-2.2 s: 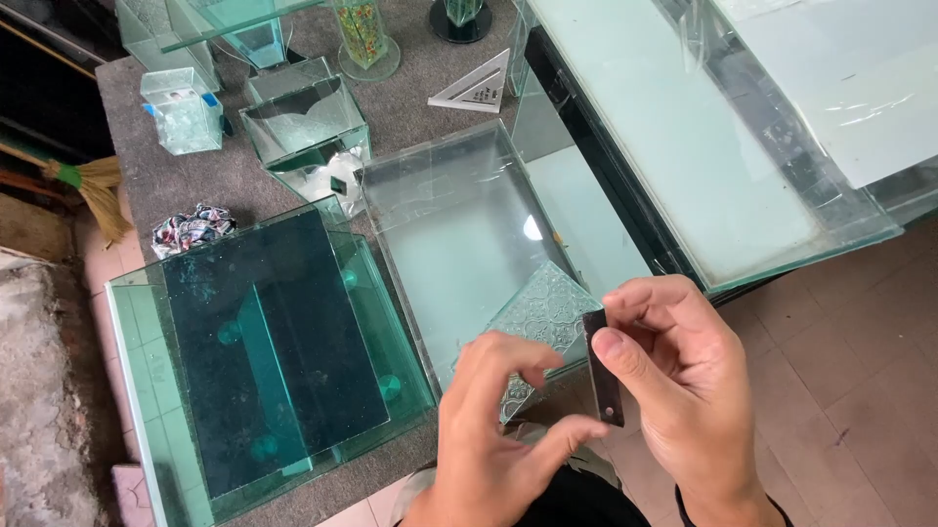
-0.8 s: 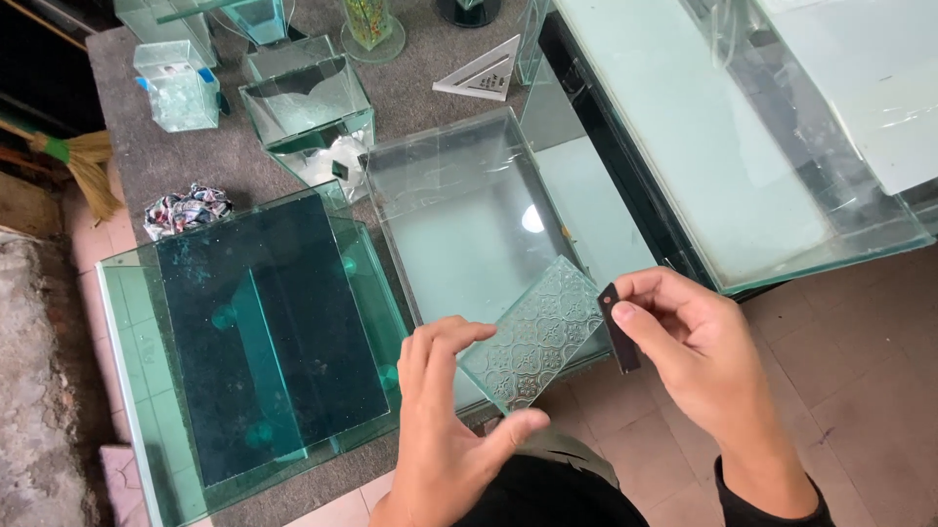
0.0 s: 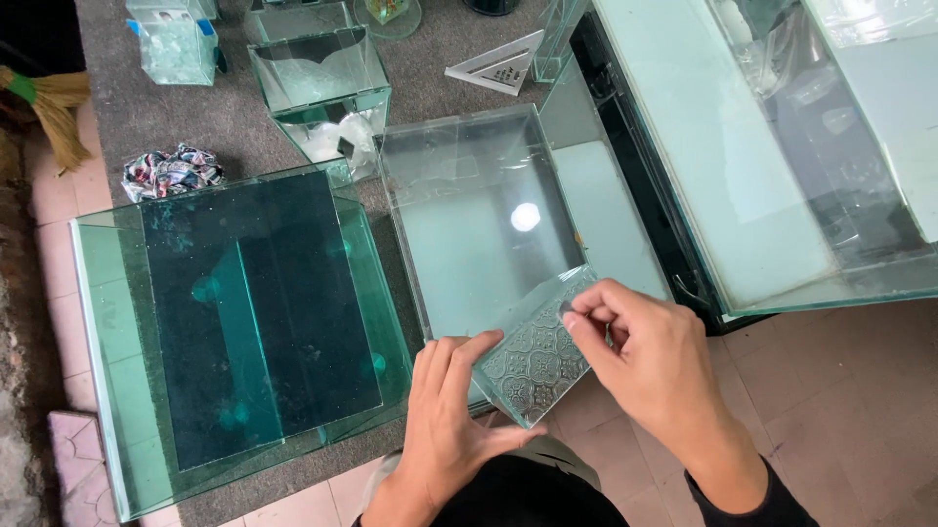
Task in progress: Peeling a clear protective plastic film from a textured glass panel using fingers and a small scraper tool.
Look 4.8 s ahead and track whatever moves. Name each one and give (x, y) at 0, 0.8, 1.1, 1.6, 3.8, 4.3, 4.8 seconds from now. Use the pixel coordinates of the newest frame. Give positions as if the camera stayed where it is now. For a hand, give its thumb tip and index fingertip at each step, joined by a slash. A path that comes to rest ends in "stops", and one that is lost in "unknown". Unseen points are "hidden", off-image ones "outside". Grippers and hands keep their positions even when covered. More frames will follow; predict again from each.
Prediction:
small dark scraper blade: (575, 315) (606, 310) (581, 318) (585, 309) (600, 325) (587, 311) (585, 321)
right hand: (571, 319)/(581, 324) (602, 289)/(605, 283) (580, 309)/(584, 306) (586, 293)/(590, 291) (603, 313)/(601, 314) (590, 296)/(600, 317) (583, 312)/(590, 320)

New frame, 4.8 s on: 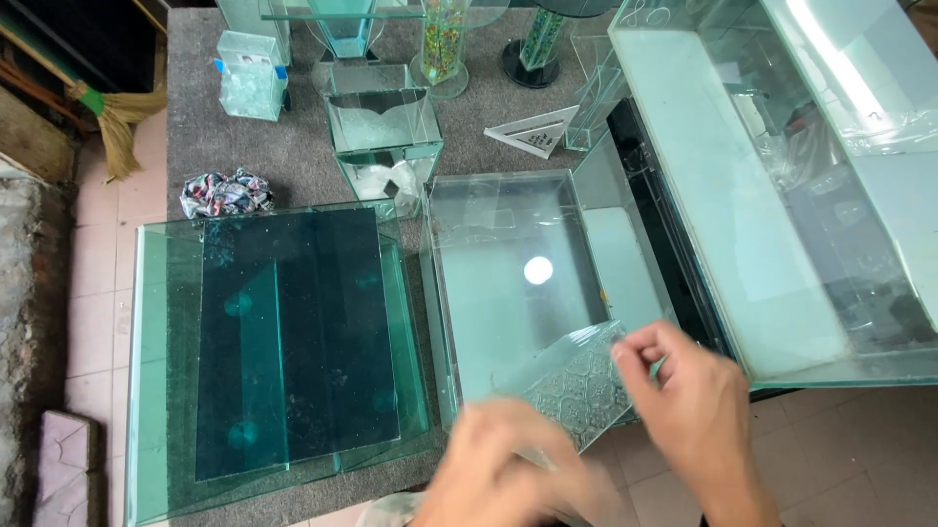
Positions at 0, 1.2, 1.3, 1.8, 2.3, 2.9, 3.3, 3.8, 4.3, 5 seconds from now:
small dark scraper blade: (620, 366) (606, 356) (578, 379) (560, 396) (554, 399) (573, 378) (562, 386) (554, 399) (555, 392) (547, 401)
left hand: outside/(578, 427) (543, 476)/(529, 379) (543, 477)/(529, 379) (544, 479)/(528, 384) (543, 479)/(529, 385) (543, 478)/(530, 385) stops
right hand: (618, 357)/(623, 366) (602, 358)/(605, 364) (587, 374)/(592, 381) (568, 387)/(576, 395) (565, 388)/(572, 395) (575, 375)/(580, 386) (562, 384)/(569, 396) (563, 388)/(568, 398) (566, 384)/(571, 395) (561, 392)/(565, 399)

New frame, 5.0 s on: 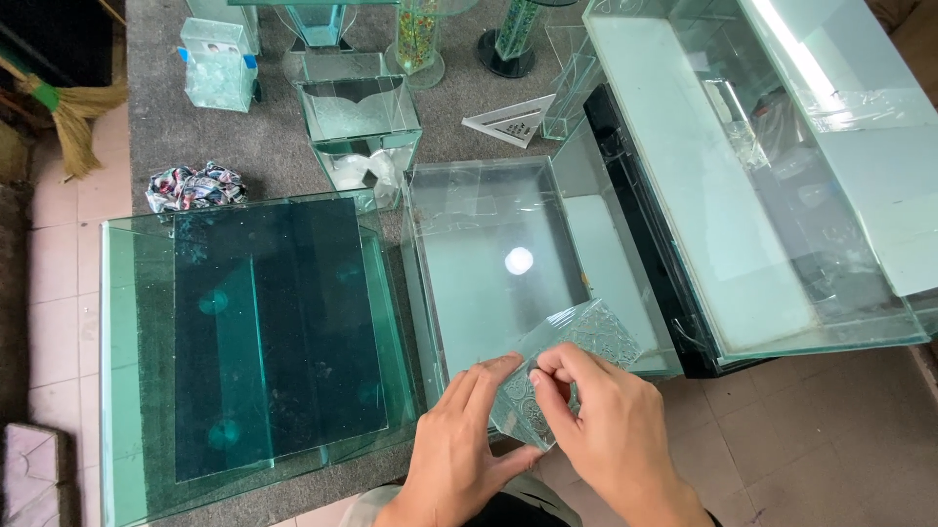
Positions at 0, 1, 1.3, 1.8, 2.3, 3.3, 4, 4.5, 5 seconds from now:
small dark scraper blade: (538, 378) (551, 365) (534, 374) (537, 367) (546, 358) (576, 401) (598, 391) (625, 368) (622, 375)
left hand: (543, 450)/(521, 362) (536, 452)/(520, 362) (543, 448)/(519, 362) (552, 449)/(515, 366) (552, 453)/(515, 366) (543, 363)/(537, 379) (470, 342)/(450, 383) (532, 396)/(520, 369) (563, 477)/(511, 344)
right hand: (551, 367)/(555, 374) (563, 352)/(567, 362) (544, 370)/(548, 377) (539, 374)/(543, 383) (543, 363)/(550, 374) (575, 371)/(574, 391) (598, 365)/(595, 387) (626, 343)/(615, 358) (618, 356)/(614, 375)

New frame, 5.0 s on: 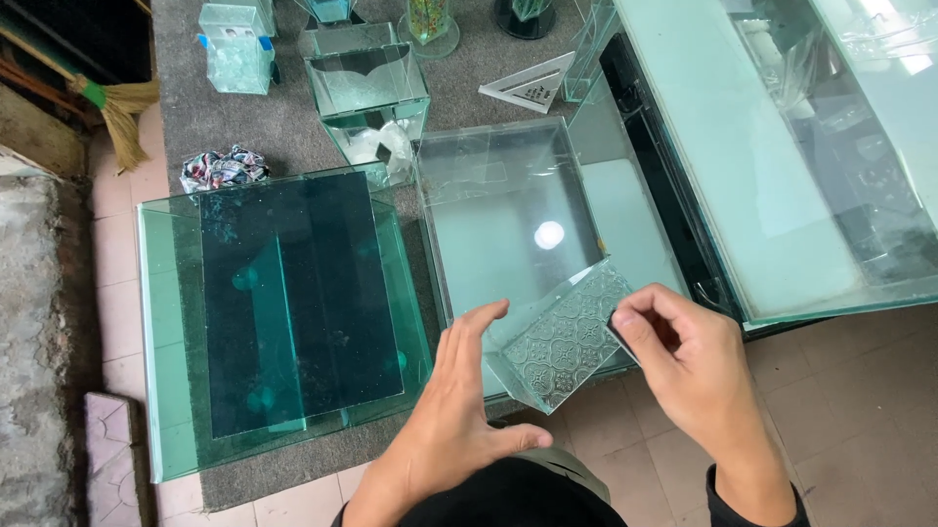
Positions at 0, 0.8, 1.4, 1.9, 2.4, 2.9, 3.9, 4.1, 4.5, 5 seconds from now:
small dark scraper blade: (623, 337) (620, 315) (595, 291) (590, 292) (594, 286) (594, 284) (574, 303) (572, 308) (582, 298) (563, 318)
left hand: (557, 437)/(508, 306) (563, 416)/(515, 312) (538, 408)/(525, 319) stops
right hand: (619, 317)/(616, 337) (612, 302)/(618, 316) (593, 283)/(604, 295) (592, 277)/(602, 293) (596, 277)/(607, 293) (593, 282)/(605, 299) (582, 289)/(596, 306) (580, 293)/(594, 309) (579, 295)/(591, 308) (572, 302)/(585, 315)

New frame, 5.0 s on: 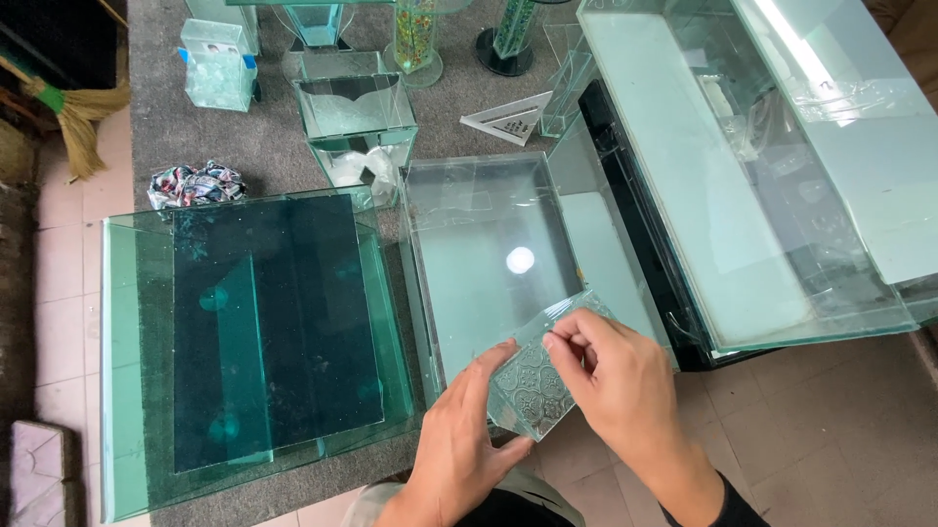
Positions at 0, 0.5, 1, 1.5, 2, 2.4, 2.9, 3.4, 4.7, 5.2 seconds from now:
small dark scraper blade: (551, 346) (535, 358) (598, 311) (565, 332) (557, 382) (615, 357) (635, 361) (633, 361) (610, 321) (604, 329)
left hand: (521, 442)/(512, 350) (526, 443)/(511, 350) (522, 441)/(511, 350) (521, 442)/(512, 349) (539, 460)/(512, 349) (550, 331)/(541, 320) (606, 334)/(571, 331) (621, 312)/(560, 340) (594, 391)/(562, 309) (594, 392)/(563, 309)
right hand: (560, 330)/(572, 343) (544, 343)/(555, 352) (600, 299)/(607, 317) (572, 322)/(580, 334) (551, 341)/(556, 359) (615, 322)/(614, 350) (643, 319)/(634, 345) (644, 325)/(635, 353) (611, 299)/(621, 323) (604, 298)/(613, 320)

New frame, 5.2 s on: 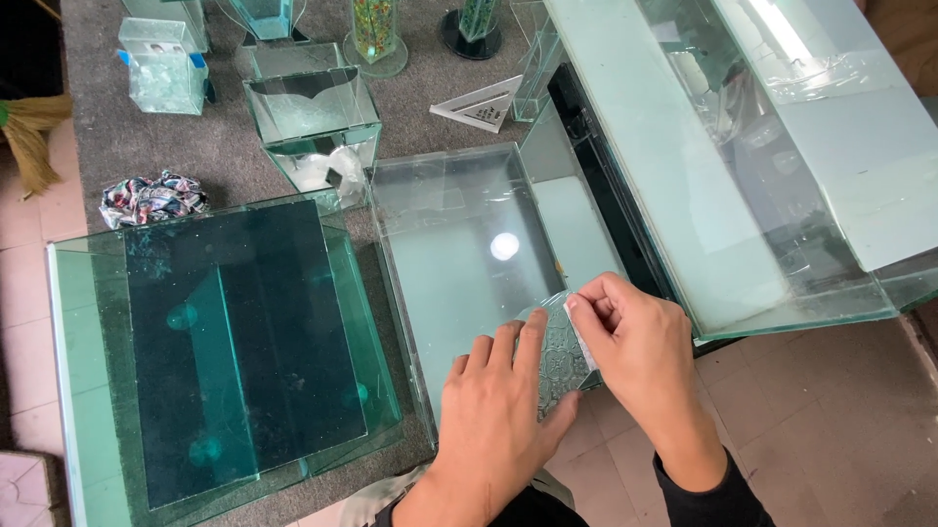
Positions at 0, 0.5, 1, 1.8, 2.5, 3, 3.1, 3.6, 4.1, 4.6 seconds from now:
small dark scraper blade: (579, 331) (583, 312) (577, 308) (575, 307) (570, 309) (573, 306) (559, 325) (621, 306) (645, 324) (648, 333)
left hand: (573, 395)/(536, 314) (576, 394)/(534, 313) (574, 394)/(533, 314) (576, 394)/(533, 312) (574, 395)/(534, 313) (573, 394)/(534, 316) (572, 395)/(534, 315) (578, 408)/(572, 407) (583, 430)/(615, 448) (557, 427)/(637, 421)
right hand: (578, 298)/(588, 320) (583, 290)/(589, 306) (578, 292)/(585, 308) (578, 294)/(584, 309) (571, 298)/(577, 314) (567, 304)/(574, 319) (565, 309)/(573, 324) (621, 274)/(616, 296) (640, 320)/(632, 321) (662, 304)/(650, 324)

